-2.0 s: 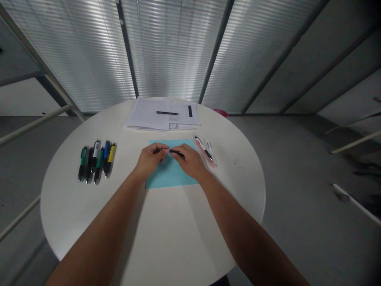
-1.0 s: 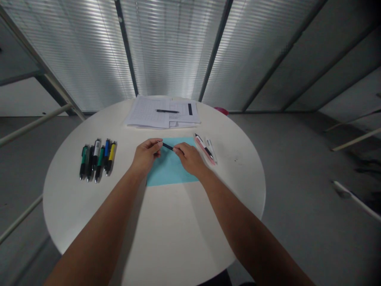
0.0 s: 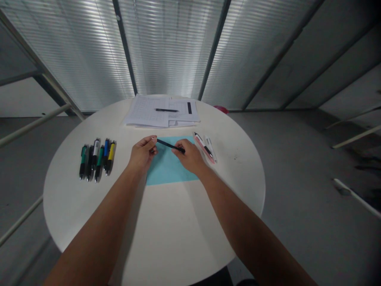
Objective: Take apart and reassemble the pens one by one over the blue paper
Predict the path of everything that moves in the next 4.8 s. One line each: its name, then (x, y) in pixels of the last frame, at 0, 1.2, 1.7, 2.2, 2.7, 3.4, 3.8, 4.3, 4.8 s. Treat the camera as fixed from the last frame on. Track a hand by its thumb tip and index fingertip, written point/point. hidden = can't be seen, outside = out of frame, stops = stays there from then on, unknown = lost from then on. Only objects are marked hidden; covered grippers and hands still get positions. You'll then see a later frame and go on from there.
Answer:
black pen: (170, 145) (176, 139) (195, 153) (190, 144) (190, 149) (191, 147) (198, 148) (196, 141) (193, 135)
left hand: (159, 139)/(157, 138) (164, 143)/(162, 141) (166, 146)/(167, 149) (161, 144)/(163, 146) (156, 141)/(160, 143) stops
right hand: (173, 149)/(174, 147) (193, 130)/(186, 136) (208, 131)/(204, 139) (206, 126)/(191, 135) (180, 146)/(177, 149) (182, 150)/(180, 158) (187, 147)/(184, 154) unknown

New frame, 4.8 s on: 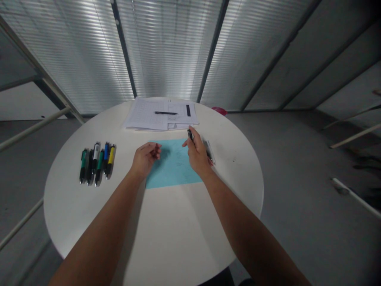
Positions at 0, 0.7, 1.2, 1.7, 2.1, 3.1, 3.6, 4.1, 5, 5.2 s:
black pen: (192, 138) (198, 140) (199, 142) (199, 145) (199, 148) (199, 148) (197, 143) (198, 150) stops
yellow pen with black grip: (111, 160) (111, 160) (111, 160) (111, 160) (111, 160) hidden hidden (119, 153) (166, 153) (171, 152)
blue paper sheet: (173, 163) (173, 163) (173, 163) (173, 163) (173, 163) (173, 163) (173, 163) (173, 163) (170, 177) (171, 176)
left hand: (157, 145)/(159, 147) (157, 145)/(160, 147) (157, 145)/(160, 147) (158, 146)/(160, 147) (158, 145)/(161, 147) (132, 152)/(127, 147) (126, 153)/(124, 147) (127, 150)/(128, 145) (168, 154)/(171, 151) (168, 154)/(171, 151)
right hand: (188, 140)/(187, 128) (199, 149)/(193, 142) (201, 147)/(195, 145) (200, 149)/(194, 148) (186, 152)/(178, 150) (184, 151)/(177, 152) (193, 146)/(188, 148) (186, 150)/(180, 151) (173, 149)/(171, 149) (175, 146)/(174, 151)

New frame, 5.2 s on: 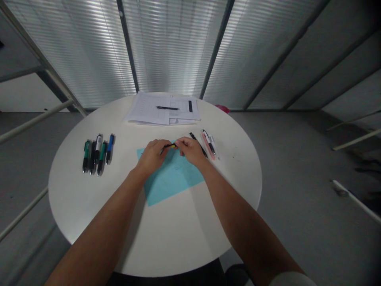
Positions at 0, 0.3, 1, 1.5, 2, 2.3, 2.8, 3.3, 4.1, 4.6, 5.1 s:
yellow pen with black grip: (173, 145) (173, 139) stops
left hand: (170, 148)/(172, 145) (157, 138)/(159, 139) (155, 136)/(154, 139) (155, 136)/(154, 137) (155, 135)/(155, 140) (155, 136)/(155, 141) (154, 135)/(155, 141) (153, 134)/(153, 139) stops
right hand: (176, 140)/(176, 146) (187, 131)/(185, 137) (187, 131)/(187, 140) (185, 133)/(186, 138) (186, 132)/(186, 136) (186, 135)/(186, 133) (183, 139)/(181, 135) (185, 133)/(184, 136) (183, 137)/(183, 134) (183, 135)/(183, 136) (183, 135)/(182, 138)

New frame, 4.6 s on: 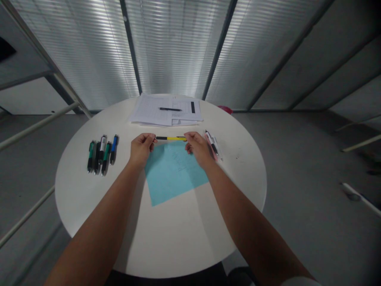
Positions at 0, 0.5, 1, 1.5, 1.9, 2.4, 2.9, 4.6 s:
yellow pen with black grip: (173, 138) (173, 139) (173, 139) (179, 137) (180, 137) (179, 138) (180, 138) (189, 134)
silver pen tip cone: hidden hidden (154, 138) (151, 138) (152, 141) (154, 145) (156, 149) (156, 149)
left hand: (155, 135)/(155, 139) (155, 135)/(155, 138) (155, 136)/(154, 138) (151, 136)/(153, 136) (157, 146)/(159, 143) (156, 148)/(158, 146) (163, 143)/(165, 141) (151, 135)/(150, 135)
right hand: (186, 136)/(185, 137) (186, 136)/(184, 139) (184, 141)/(184, 138) (191, 136)/(192, 134) (192, 136)/(193, 134) (191, 136)/(191, 134) (191, 136)/(192, 134) (199, 135)/(198, 131)

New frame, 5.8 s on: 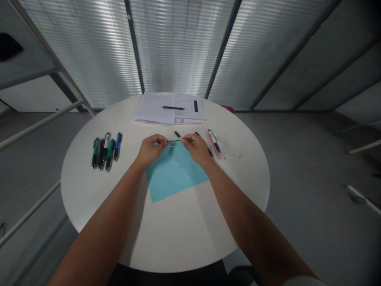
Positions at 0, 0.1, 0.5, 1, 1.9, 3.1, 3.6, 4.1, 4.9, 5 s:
left hand: (168, 143)/(167, 143) (166, 142)/(166, 141) (163, 144)/(166, 140) (149, 136)/(150, 132) (147, 136)/(147, 133) (148, 138)/(150, 134) (158, 142)/(162, 139) (171, 148)/(171, 147) (171, 140)/(172, 139) (170, 140)/(172, 139)
right hand: (182, 139)/(183, 137) (184, 138)/(184, 139) (186, 138)/(186, 138) (186, 139)/(185, 139) (192, 138)/(189, 136) (186, 144)/(181, 139) (193, 137)/(186, 131) (193, 142)/(185, 135) (184, 137)/(184, 147) (183, 137)/(183, 146)

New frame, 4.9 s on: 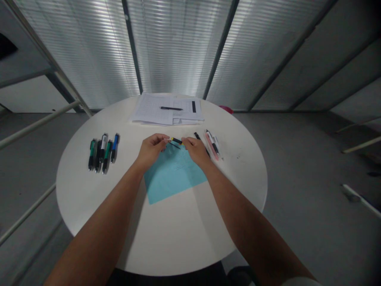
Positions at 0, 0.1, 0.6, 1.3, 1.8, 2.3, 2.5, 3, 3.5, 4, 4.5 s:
yellow pen with black grip: (183, 143) (183, 143) (181, 145) (181, 143) (189, 137) (195, 137) (184, 143) (187, 140) (185, 141) (181, 141) (180, 142)
thin ink refill: (174, 145) (174, 145) (174, 145) (174, 145) (174, 145) (174, 145) (173, 144) (173, 138) (168, 140) (156, 132) (154, 131)
left hand: (168, 140)/(170, 140) (168, 141)/(170, 140) (167, 140)/(167, 140) (168, 139)/(169, 135) (159, 139)/(162, 133) (134, 134)/(143, 129) (134, 133)/(143, 130) (141, 135)/(147, 133) (170, 143)/(171, 140) (159, 131)/(157, 133) (155, 129)/(153, 131)
right hand: (182, 138)/(182, 147) (181, 138)/(181, 147) (180, 139)/(179, 147) (178, 139)/(179, 147) (192, 131)/(186, 140) (187, 138)/(188, 138) (180, 144)/(182, 146) (181, 141)/(182, 143) (177, 142)/(178, 145) stops

